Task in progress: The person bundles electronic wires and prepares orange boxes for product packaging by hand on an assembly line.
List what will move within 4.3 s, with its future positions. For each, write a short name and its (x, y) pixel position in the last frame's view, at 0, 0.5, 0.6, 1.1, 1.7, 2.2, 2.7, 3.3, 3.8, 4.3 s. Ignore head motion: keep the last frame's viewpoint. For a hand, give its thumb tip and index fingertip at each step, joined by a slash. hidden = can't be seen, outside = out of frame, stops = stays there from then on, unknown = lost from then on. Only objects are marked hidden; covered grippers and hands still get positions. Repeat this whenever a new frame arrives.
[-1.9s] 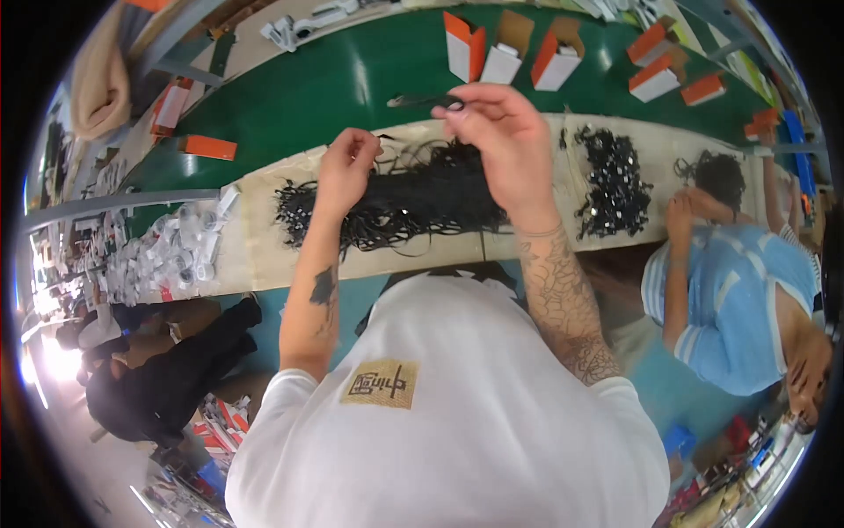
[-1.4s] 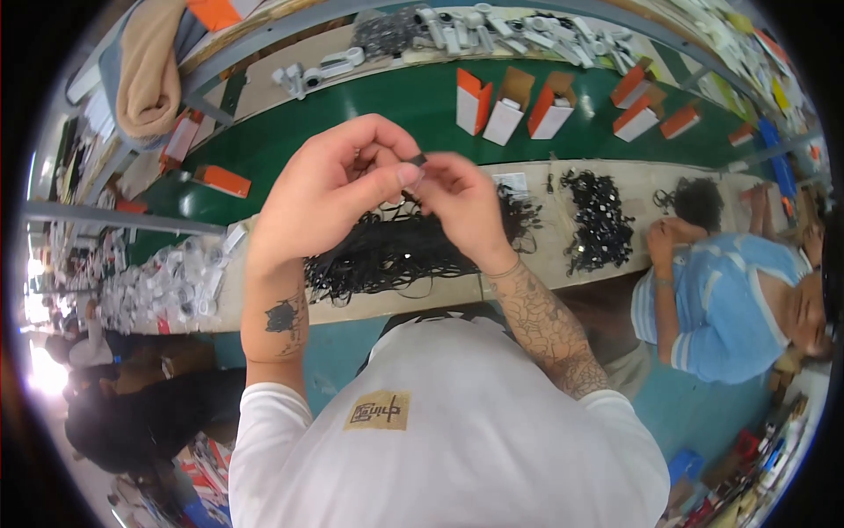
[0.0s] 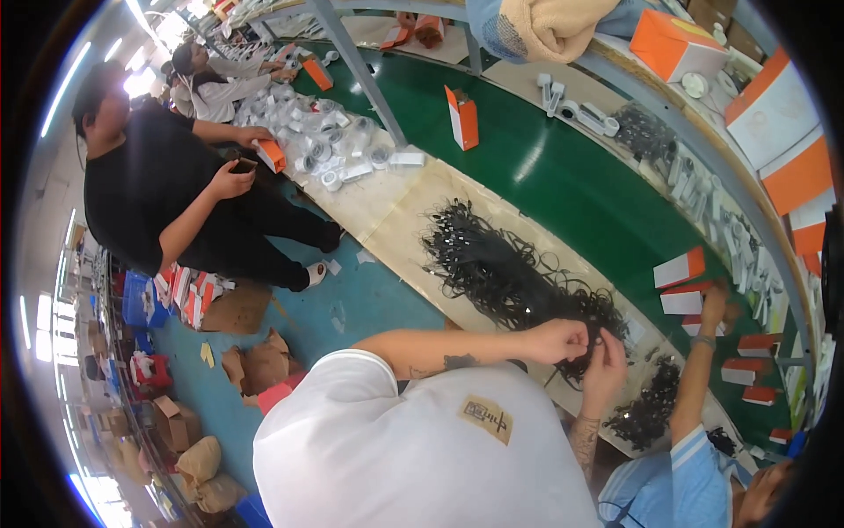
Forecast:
black cord bundle: (591, 341) (581, 344) (565, 350) (585, 366) (600, 355) (583, 333) (556, 209) hidden hidden hidden
open orange and white box: (462, 120) (462, 120) (462, 120) (462, 120) (462, 120) (462, 120) (462, 120) (462, 120) (526, 153) (537, 163)
left hand: (583, 352)/(581, 349) (575, 344)/(574, 342) (573, 338)/(573, 336) (595, 358)/(591, 358) (602, 351)/(595, 354) (584, 328)/(576, 330) (509, 268)/(512, 276) (451, 247)/(451, 250) (517, 130)/(512, 131) (528, 125)/(530, 118)
right hand: (599, 342)/(604, 329) (589, 351)/(591, 339) (570, 360)/(569, 351) (593, 371)/(595, 366) (606, 358)/(609, 357) (585, 339)/(589, 331) (564, 209)/(563, 207) (542, 134)/(547, 129) (564, 351)/(563, 349) (583, 393)/(583, 390)

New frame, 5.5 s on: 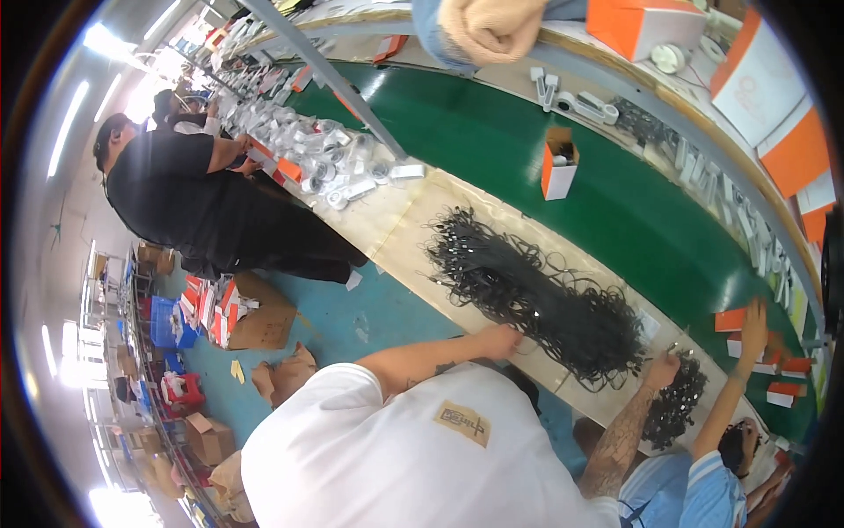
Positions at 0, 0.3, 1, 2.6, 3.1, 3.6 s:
left hand: (511, 349)/(513, 346) (504, 350)/(505, 347) (490, 366)/(491, 362) outside outside outside
right hand: (665, 351)/(669, 357) (646, 399)/(648, 402) (433, 448)/(427, 446) unknown

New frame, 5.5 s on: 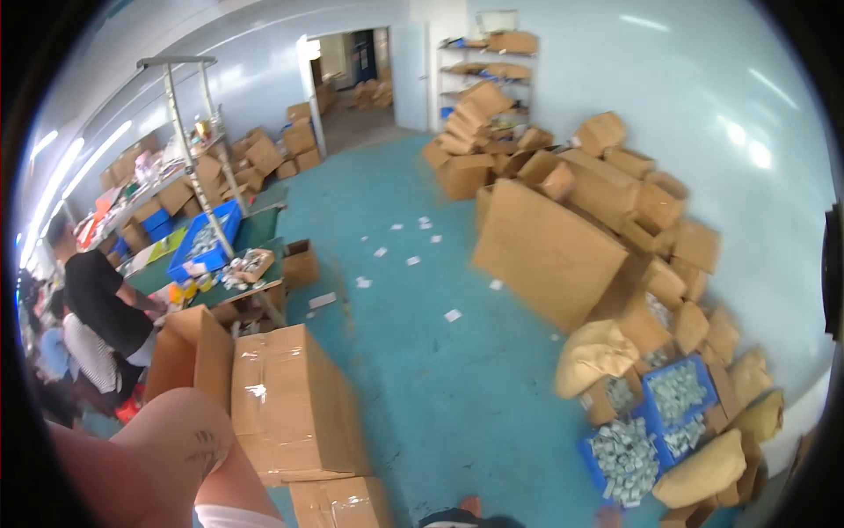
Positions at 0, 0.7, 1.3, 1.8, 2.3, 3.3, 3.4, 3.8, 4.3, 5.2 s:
right hand: (590, 503)/(590, 507) (509, 205)/(509, 207) (436, 199)/(436, 200) (347, 126)/(347, 126) (266, 157)/(269, 159) (176, 183)/(178, 185) (166, 189)/(168, 190) (148, 209)/(150, 211) (137, 219)/(138, 219) (99, 252)/(100, 252)

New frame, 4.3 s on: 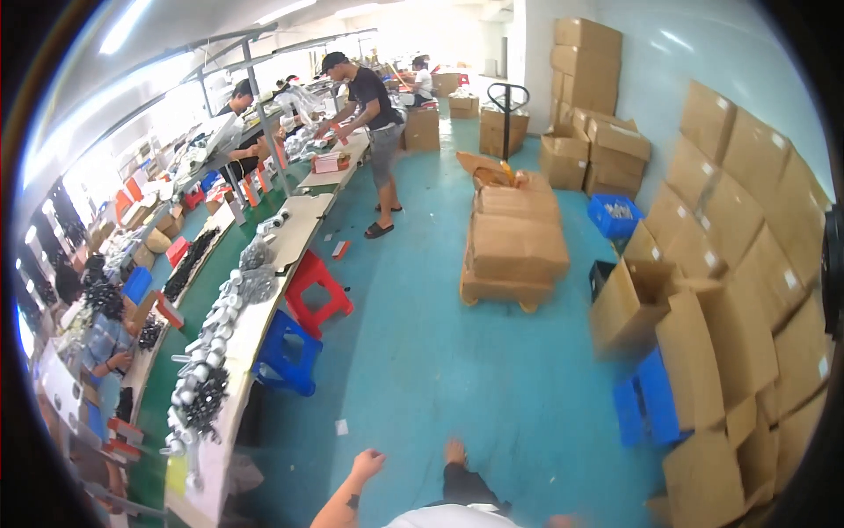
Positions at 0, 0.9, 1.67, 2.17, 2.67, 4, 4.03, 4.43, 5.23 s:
left hand: (388, 458)/(383, 457) (399, 209)/(398, 213) (412, 194)/(410, 198) (435, 151)/(432, 155) (440, 146)/(440, 148) (449, 90)/(448, 91) (448, 87)/(448, 89) (441, 112)/(440, 114) (410, 96)/(407, 97)
right hand: (530, 509)/(528, 513) (492, 297)/(494, 300) (473, 176)/(473, 177) (475, 153)/(476, 154) (489, 140)/(490, 142) (481, 109)/(482, 110) (480, 109)/(481, 110) (470, 103)/(471, 105) (439, 98)/(439, 99)

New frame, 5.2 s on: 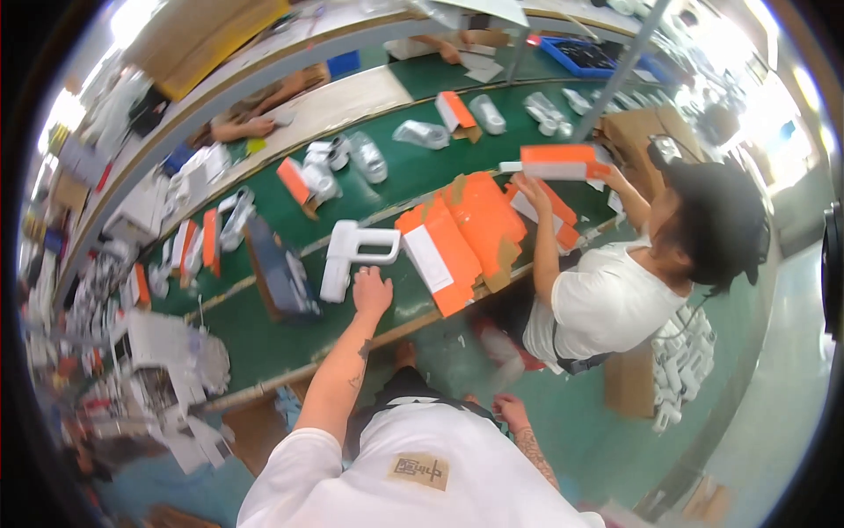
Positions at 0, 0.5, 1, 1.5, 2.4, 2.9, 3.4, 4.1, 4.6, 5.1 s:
white gun-shaped device: (351, 252) (346, 264) (346, 290) (357, 288) stops
stack of flat orange boxes with white panel: (438, 257) (438, 257) (438, 257) (434, 254) (439, 256) (460, 242) (466, 246) (464, 245) (471, 239) (463, 235)
stack of flat orange boxes: (484, 227) (484, 227) (484, 227) (484, 227) (484, 227) (484, 227) (484, 227) (496, 219) (498, 212) (483, 225)
left hand: (388, 284)/(376, 277) (387, 274)/(384, 249) (355, 326)/(366, 300) (424, 274)/(406, 268) (431, 268)/(433, 266) (449, 249)/(445, 254) (453, 263)/(443, 260) (457, 260)/(438, 258) (461, 253)/(443, 248) (455, 247)/(440, 236)
right hand: (498, 399)/(495, 397) (468, 379)/(466, 379) (446, 324)/(447, 322) (453, 296)/(475, 289) (451, 298)/(479, 288) (476, 283)/(507, 271) (493, 286)/(518, 277) (521, 189)/(532, 203) (509, 194)/(520, 202) (491, 217)/(493, 218)

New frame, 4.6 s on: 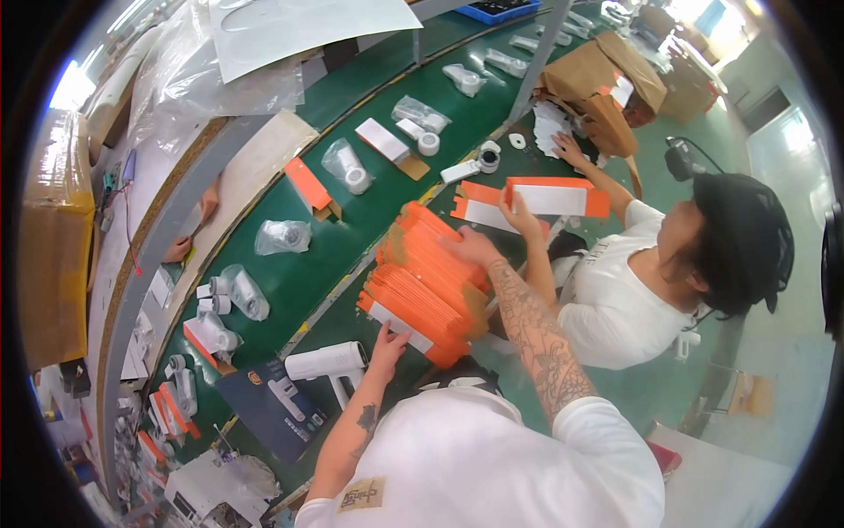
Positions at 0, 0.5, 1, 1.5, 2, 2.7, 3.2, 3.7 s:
white gun-shaped device: (331, 366) (331, 366) (331, 366) (331, 366) (346, 342) (350, 363) stops
stack of flat orange boxes with white panel: (413, 317) (402, 319) (398, 315) (404, 315) (414, 306) (417, 296) (417, 295) (424, 299)
stack of flat orange boxes: (437, 263) (423, 288) (433, 277) (438, 273) (448, 248) stops
left hand: (409, 332)/(391, 322) (399, 330)/(382, 315) (408, 316)/(382, 309) (407, 316)/(377, 315) (403, 325)/(386, 313) (407, 308)/(388, 308) (408, 297)/(407, 303) (415, 303)/(412, 306)
right hand: (441, 243)/(459, 236) (426, 285)/(432, 274) (451, 258)/(461, 253) (449, 274)/(460, 254) (442, 306)/(443, 294) (446, 306)/(444, 295) (438, 304)/(440, 293) (424, 302)/(430, 296)

